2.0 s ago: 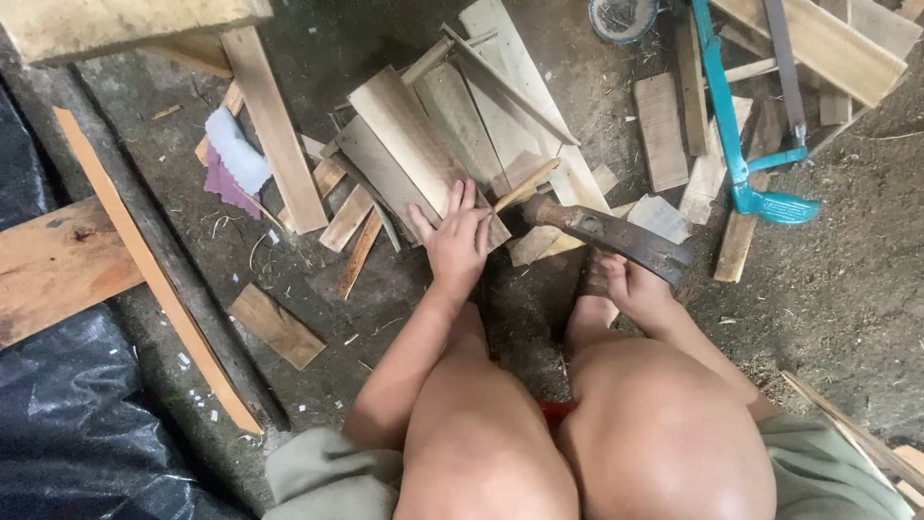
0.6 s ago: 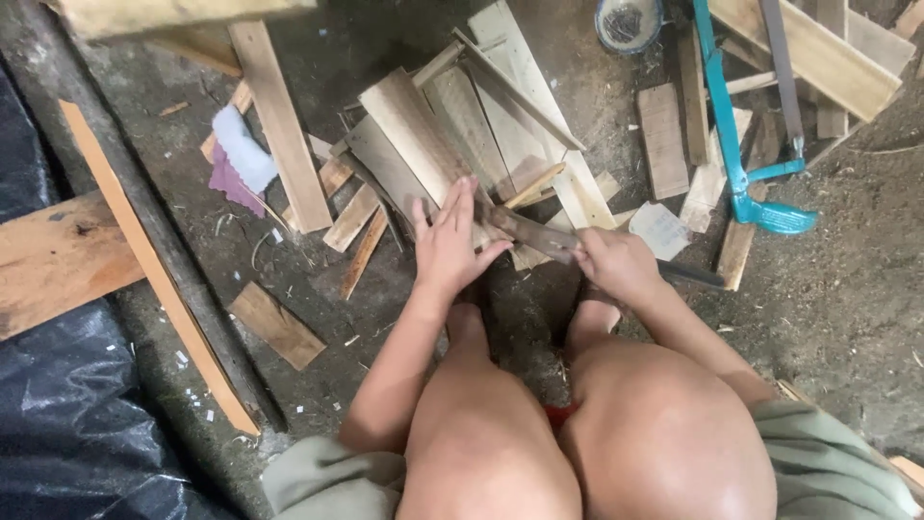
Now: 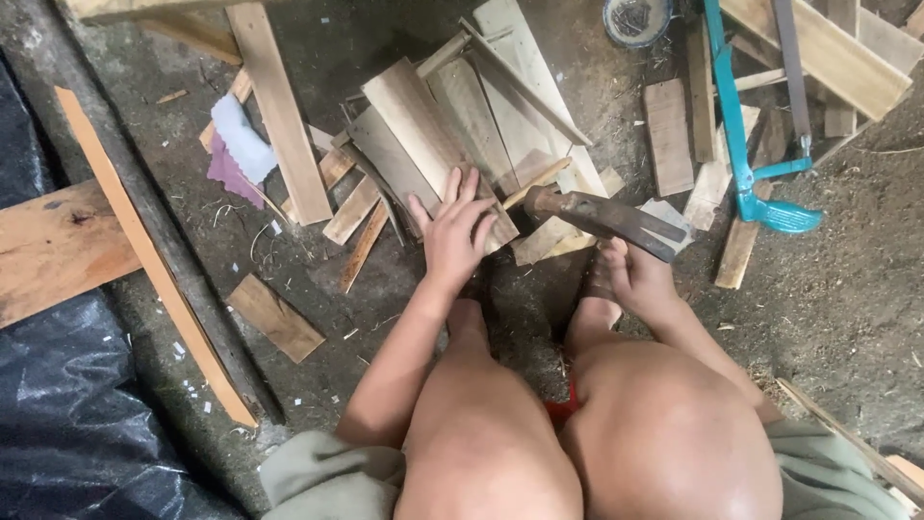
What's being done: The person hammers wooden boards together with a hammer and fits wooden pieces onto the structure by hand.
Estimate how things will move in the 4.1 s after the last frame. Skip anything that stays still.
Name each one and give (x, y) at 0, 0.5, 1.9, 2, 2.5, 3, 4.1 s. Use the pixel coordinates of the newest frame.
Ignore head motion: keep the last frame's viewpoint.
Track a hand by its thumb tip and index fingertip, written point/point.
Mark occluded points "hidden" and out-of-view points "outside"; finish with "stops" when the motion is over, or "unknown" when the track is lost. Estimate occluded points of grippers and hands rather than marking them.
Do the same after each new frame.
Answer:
claw hammer: (606, 222) (606, 219) (559, 243) (568, 242) (554, 249) (621, 229) (596, 245)
left hand: (496, 214)/(494, 202) (496, 213)/(496, 210) (495, 219)/(495, 221) (496, 220)/(497, 218) (497, 221)/(495, 220) (507, 262)/(492, 185) (498, 253)/(492, 195)
right hand: (600, 260)/(605, 256) (605, 255)/(609, 261) (584, 262)/(592, 248) (590, 264)/(595, 250) (587, 271)/(584, 245) (617, 241)/(618, 241) (606, 258)/(605, 254)

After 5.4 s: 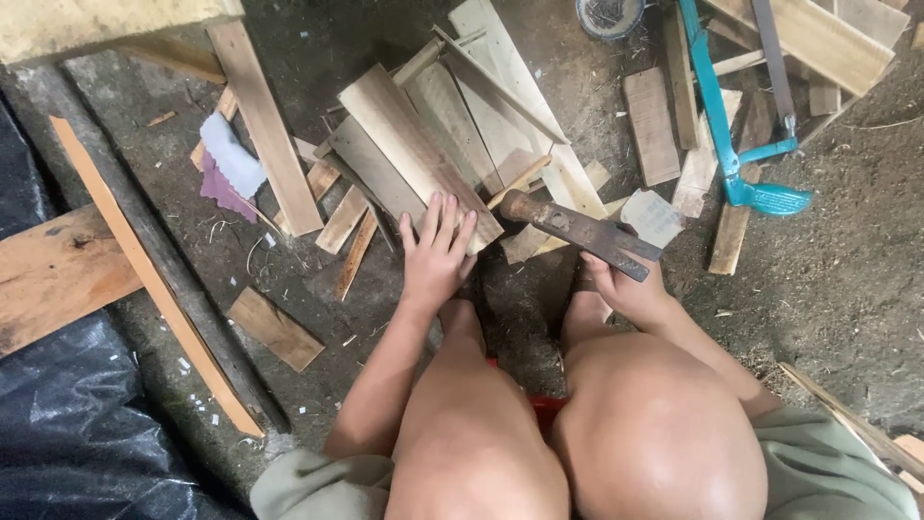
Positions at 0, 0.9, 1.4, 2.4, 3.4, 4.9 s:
claw hammer: (583, 234) (576, 263) (575, 257) (571, 242) (546, 241) (611, 219)
left hand: (471, 249)/(476, 214) (487, 249)/(443, 193) (488, 251)/(444, 190) (490, 255)/(439, 188) (486, 244)/(447, 176) (489, 207)/(477, 203)
right hand: (590, 255)/(590, 250) (579, 262)/(582, 252) (575, 266)/(577, 249) (583, 267)/(588, 246) (558, 251)/(567, 234) (601, 241)/(603, 247)

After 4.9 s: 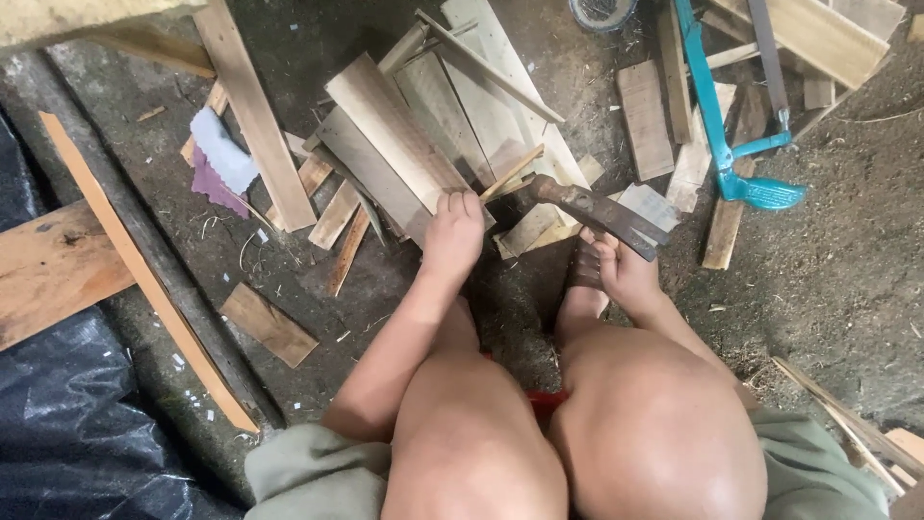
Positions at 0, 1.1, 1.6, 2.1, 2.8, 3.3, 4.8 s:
claw hammer: (601, 217) (593, 217) (589, 219) (588, 218) (578, 223) stops
left hand: (478, 205)/(467, 201) (467, 211)/(468, 209) (470, 211)/(467, 204) (495, 238)/(470, 171) (492, 233)/(468, 177) (496, 240)/(453, 164) (492, 249)/(437, 162)

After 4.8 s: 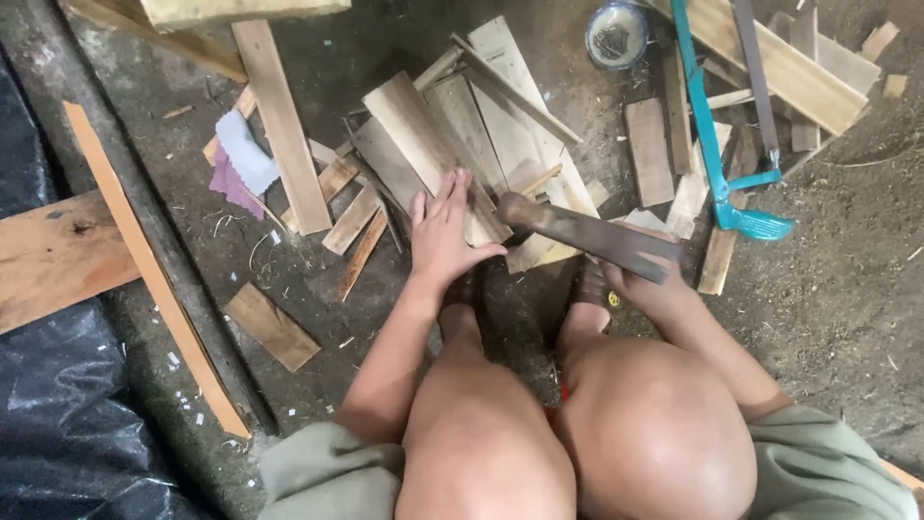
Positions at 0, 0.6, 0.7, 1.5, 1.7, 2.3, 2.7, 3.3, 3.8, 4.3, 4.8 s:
claw hammer: (595, 237) (555, 189) (565, 176) (554, 204) (533, 207) (539, 205) (533, 195) (520, 191) (541, 193) (577, 268) (587, 264)
right hand: (602, 250)/(608, 251) (572, 220)/(591, 228) (591, 210)/(611, 215) (576, 232)/(598, 237) (556, 237)/(574, 239) (558, 225)/(579, 238) (553, 212)/(577, 217) (529, 202)/(554, 207) (570, 216)/(579, 205) (587, 266)/(592, 257) (592, 272)/(598, 266)

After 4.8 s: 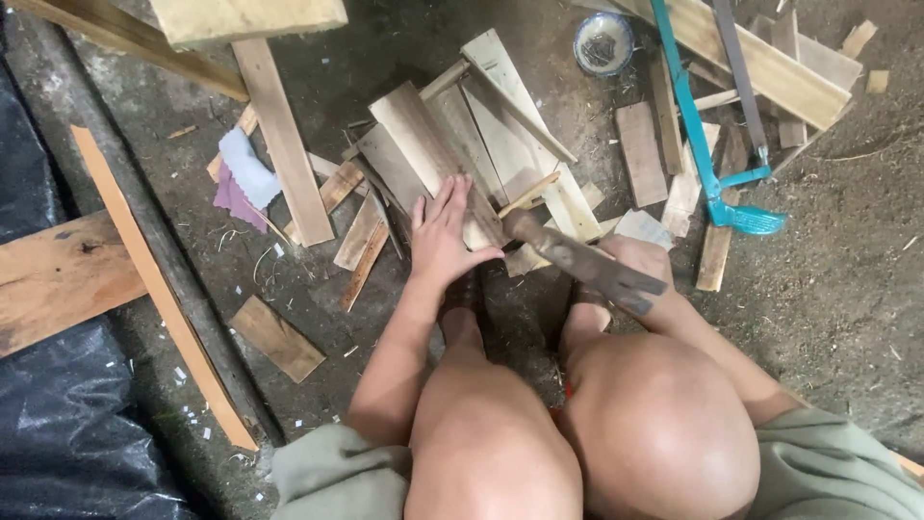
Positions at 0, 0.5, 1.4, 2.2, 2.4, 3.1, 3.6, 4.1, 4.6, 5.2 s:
claw hammer: (583, 263) (543, 242) (618, 219) (614, 225) (615, 225) (597, 231) (594, 233) (581, 241) stops
short two-tone wooden board: (436, 163) (435, 163) (435, 163) (433, 162) (439, 157) (424, 129) (443, 148) (451, 172) (444, 173) (443, 166)
left hand: (509, 259)/(464, 177) (507, 261)/(467, 175) (496, 266)/(491, 192) (486, 256)/(491, 211) (487, 252)/(495, 216) (419, 181)/(425, 146) (457, 214)/(469, 181) (500, 259)/(507, 237) (490, 257)/(498, 236) (483, 253)/(493, 232)
right hand: (588, 270)/(595, 265) (574, 263)/(572, 240) (609, 251)/(612, 256) (607, 256)/(609, 261) (606, 256)/(610, 260) (595, 264)/(600, 268) (594, 266)/(598, 264) (588, 274)/(590, 265) stops

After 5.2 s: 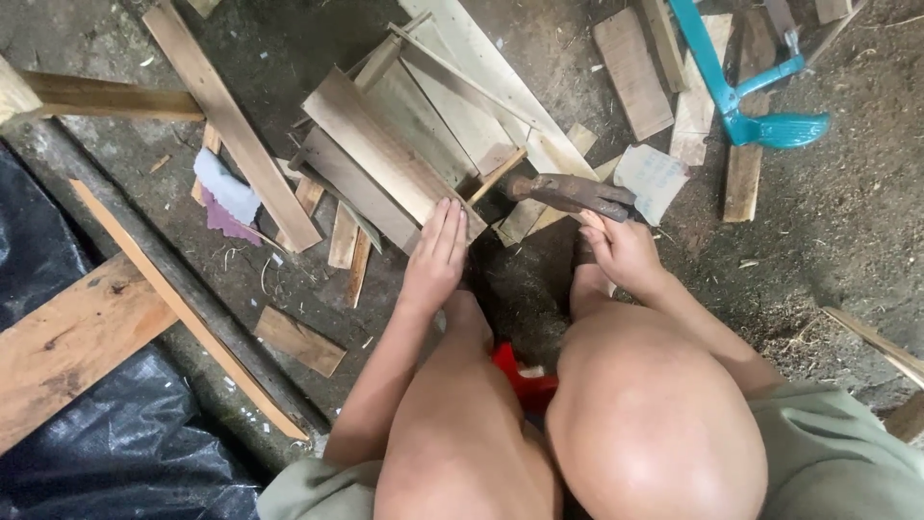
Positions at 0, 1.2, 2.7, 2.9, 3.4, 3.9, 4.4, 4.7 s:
claw hammer: (577, 196) (575, 195) (563, 200) (561, 192) (542, 211) (566, 186) (589, 228) (573, 198)
short two-tone wooden board: (393, 155) (396, 156) (400, 157) (399, 159) (404, 164) (405, 163) stops
left hand: (459, 239)/(464, 214) (464, 241)/(468, 218) (478, 241)/(458, 193) (479, 241)/(457, 194) (479, 242)/(445, 190) stops
right hand: (590, 233)/(591, 216) (588, 233)/(590, 214) (577, 231)/(579, 221) (577, 228)/(581, 213) (578, 226)/(584, 217) (569, 209)/(591, 211) (571, 221)/(577, 210) (583, 226)/(586, 209)

